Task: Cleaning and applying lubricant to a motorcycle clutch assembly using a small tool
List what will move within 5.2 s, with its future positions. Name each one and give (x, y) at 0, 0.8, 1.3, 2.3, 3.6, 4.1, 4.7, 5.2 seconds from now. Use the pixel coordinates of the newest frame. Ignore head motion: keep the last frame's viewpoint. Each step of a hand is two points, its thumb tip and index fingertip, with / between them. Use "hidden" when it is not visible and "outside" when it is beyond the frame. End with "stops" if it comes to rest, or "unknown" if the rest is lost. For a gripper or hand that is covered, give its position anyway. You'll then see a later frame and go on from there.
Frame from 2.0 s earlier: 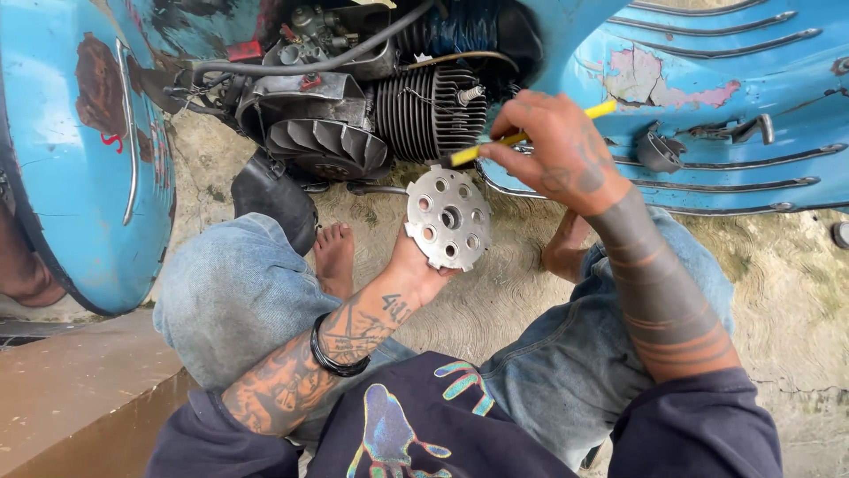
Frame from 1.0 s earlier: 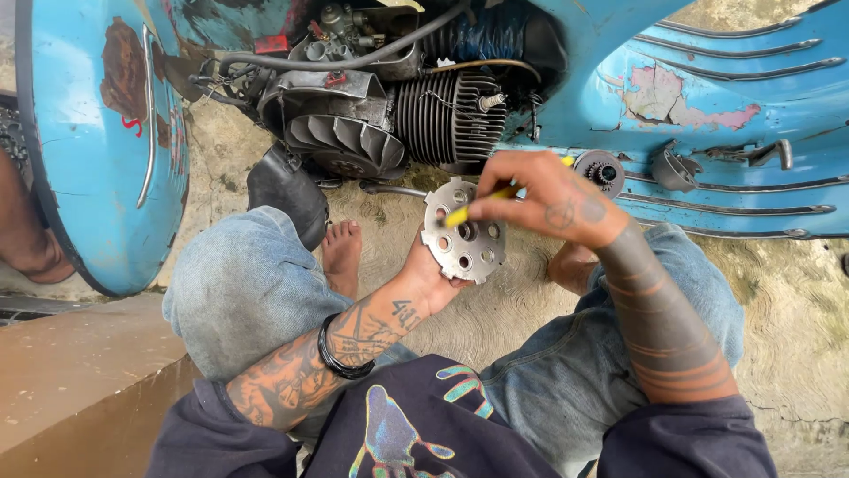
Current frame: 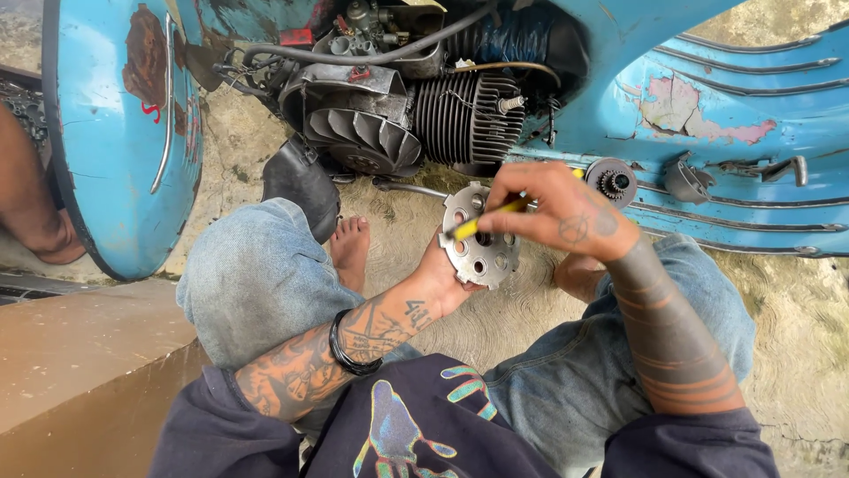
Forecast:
round silver perforated clutch plate: (480, 236) (481, 240) (487, 246) (492, 252) (491, 250) (491, 254) (488, 250) (483, 237)
small yellow-handled brush: (515, 204) (530, 191) (523, 202) (523, 203) (523, 206) (515, 215) (506, 231) (534, 189)
left hand: (482, 207)/(498, 226) (483, 209)/(501, 226) (480, 211)/(500, 226) (479, 211)/(500, 224) (476, 203)/(501, 213) (474, 204)/(500, 212) (474, 205)/(500, 212) (476, 194)/(505, 203)
right hand: (480, 220)/(495, 212) (486, 214)/(501, 206) (483, 224)/(499, 215) (484, 229)/(499, 221) (485, 232)/(499, 227) (483, 241)/(495, 235) (474, 254)/(486, 247) (487, 212)/(504, 210)

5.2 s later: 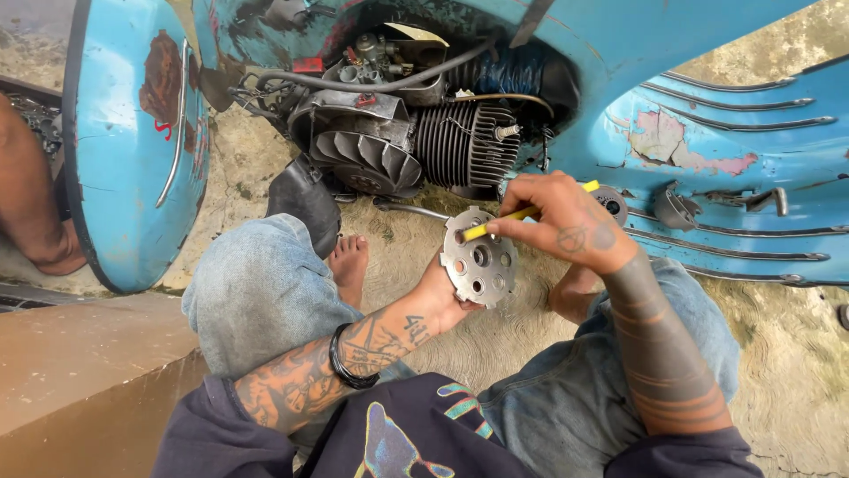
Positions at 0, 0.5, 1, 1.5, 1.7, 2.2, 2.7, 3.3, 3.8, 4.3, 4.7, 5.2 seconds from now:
round silver perforated clutch plate: (479, 256) (450, 224) (446, 219) (446, 224) (450, 230) (455, 231) (452, 238) (452, 233) (458, 234) (466, 233) (478, 235) (483, 238)
small yellow-handled brush: (527, 211) (496, 234) (525, 219) (526, 209) (495, 234) (497, 246) (491, 249) (500, 235) (508, 222) (521, 218) (523, 221) (534, 222)
left hand: (472, 214)/(499, 224) (458, 197)/(486, 207) (448, 199)/(476, 208) (430, 212)/(458, 217) (432, 211)/(460, 215) (435, 207)/(463, 210) (434, 210)/(462, 213) (431, 212)/(462, 213) (427, 204)/(466, 204) (434, 204)/(471, 206) (449, 219)/(480, 226) (469, 233)/(496, 226)
right hand: (482, 231)/(499, 230) (462, 236)/(475, 238) (477, 221)/(495, 225) (476, 215)/(488, 214) (459, 233)/(470, 234) (452, 252)/(466, 246) (447, 256)/(459, 251) (460, 234)/(472, 233) (468, 222)/(477, 223) (481, 216)/(489, 219) (497, 211)/(501, 214) (505, 212)/(505, 212)

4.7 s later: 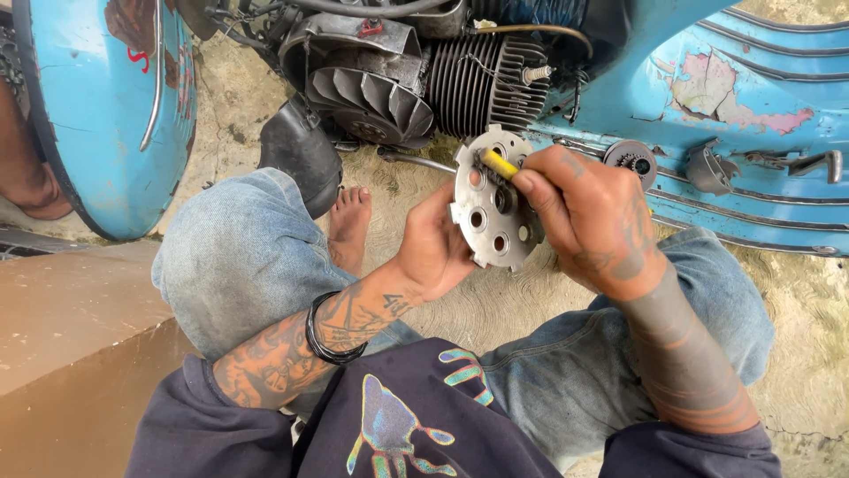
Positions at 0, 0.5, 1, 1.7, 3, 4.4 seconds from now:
small yellow-handled brush: (557, 187) (571, 189) (580, 198) (608, 182) (585, 185) (583, 188)
left hand: (468, 180)/(503, 189) (490, 198)/(521, 190) (484, 201)/(516, 191) (495, 202)/(515, 199) (477, 196)/(521, 164) (489, 183)/(516, 177)
right hand: (527, 174)/(530, 176) (538, 175)/(536, 175) (533, 194)/(535, 190) (551, 177)/(555, 168) (527, 183)/(542, 166) (526, 185)/(536, 176)

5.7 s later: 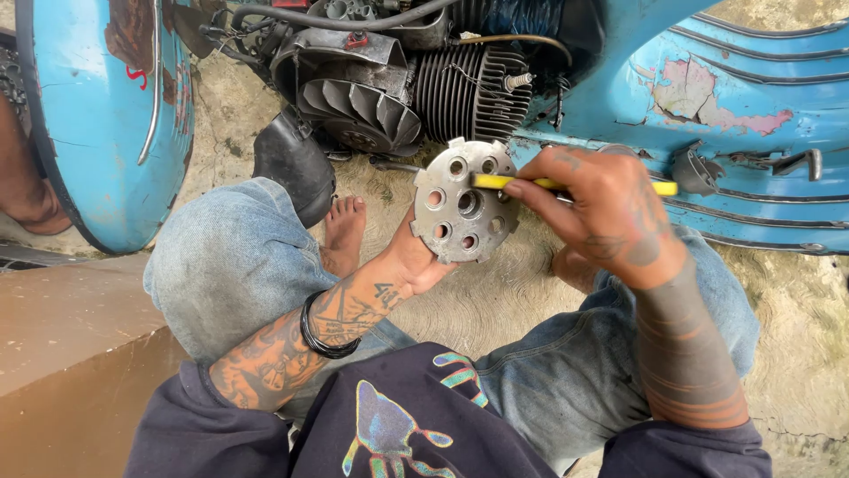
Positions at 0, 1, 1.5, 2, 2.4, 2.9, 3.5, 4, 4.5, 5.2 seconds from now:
round silver perforated clutch plate: (467, 200) (452, 178) (460, 187) (460, 187) (459, 188) (465, 192) (458, 191) (460, 191) (452, 189) (450, 193)
small yellow-handled brush: (572, 185) (558, 176) (524, 190) (525, 193) (524, 194) (530, 193) (531, 203) (547, 194) (540, 198) (540, 197)
left hand: (392, 178)/(410, 182) (435, 185)/(465, 169) (440, 173)/(468, 153) (439, 175)/(462, 170) (439, 177)/(451, 190) (450, 178)/(460, 192) (441, 170)/(446, 193) (438, 172)/(459, 172) (436, 178)/(457, 149) (436, 174)/(460, 145)
right hand: (513, 182)/(524, 178) (538, 158)/(546, 159) (505, 166)/(508, 173) (512, 164)/(511, 177) (512, 165)/(509, 179) (515, 165)/(515, 176) (503, 187)/(509, 185) (507, 174)/(516, 173) (497, 185)/(504, 176) (494, 188)/(502, 178)

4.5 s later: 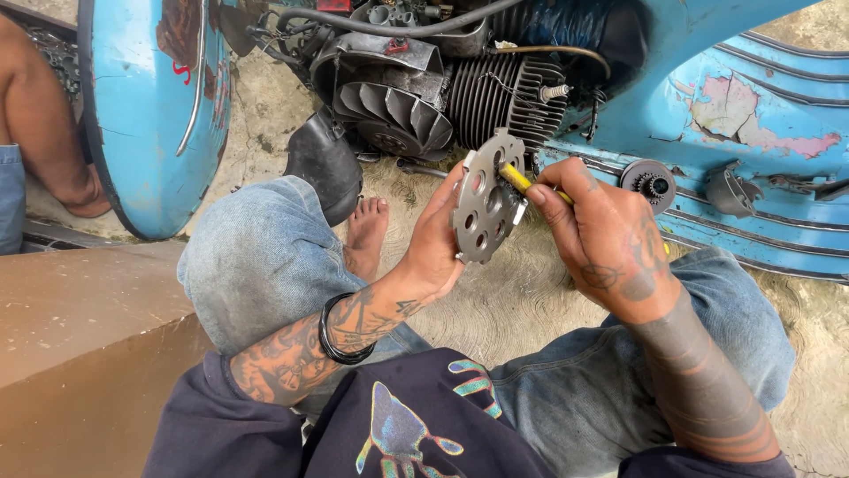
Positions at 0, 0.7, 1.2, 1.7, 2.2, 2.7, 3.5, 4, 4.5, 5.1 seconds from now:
round silver perforated clutch plate: (491, 197) (489, 200) (494, 207) (492, 207) (493, 208) (467, 190) (486, 203) (489, 205) (486, 204) (467, 190)
small yellow-handled brush: (582, 210) (582, 209) (582, 204) (586, 197) (592, 196) (622, 190) (605, 202) (606, 199) (605, 188) (584, 193)
left hand: (477, 184)/(497, 157) (477, 181)/(501, 153) (483, 189)/(503, 158) (481, 195)/(501, 155) (483, 200)/(501, 169) (449, 191)/(485, 176) (472, 187)/(473, 197) (476, 191)/(488, 179) (461, 188)/(497, 174) (416, 183)/(475, 166)
right hand: (539, 195)/(546, 186) (535, 197)/(543, 187) (539, 192)/(546, 181) (541, 184)/(551, 175) (547, 185)/(557, 174) (571, 182)/(581, 174) (555, 190)/(565, 186) (560, 183)/(568, 179) (554, 176)/(567, 167) (532, 207)/(535, 192)

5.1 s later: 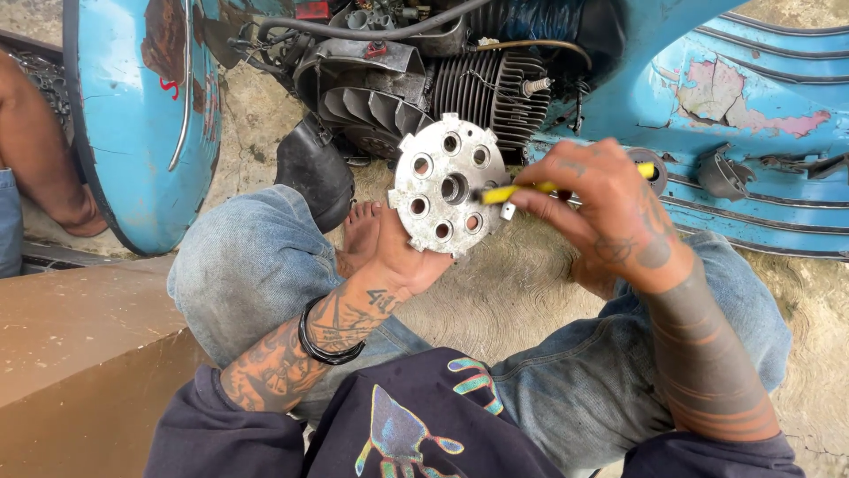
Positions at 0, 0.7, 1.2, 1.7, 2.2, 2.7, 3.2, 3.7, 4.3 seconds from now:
round silver perforated clutch plate: (451, 187) (448, 187) (447, 184) (449, 184) (452, 187) (472, 205) (483, 223) (481, 221) (475, 216)
small yellow-handled brush: (562, 183) (576, 197) (587, 190) (540, 209) (552, 193) (551, 200) (533, 218) (543, 205) (560, 182)
left hand: (399, 183)/(458, 163) (385, 194)/(449, 165) (383, 188)/(454, 157) (396, 183)/(464, 160) (405, 186)/(464, 161) (443, 201)/(490, 188) (458, 206)/(490, 200) (461, 208)/(496, 206) (450, 199)/(490, 199)
right hand: (513, 200)/(515, 185) (519, 210)/(520, 201) (520, 197)/(530, 185) (483, 230)/(487, 209) (489, 222)/(497, 200) (481, 224)/(492, 205) (472, 233)/(481, 213) (480, 209)/(496, 194) (499, 179)/(517, 172)

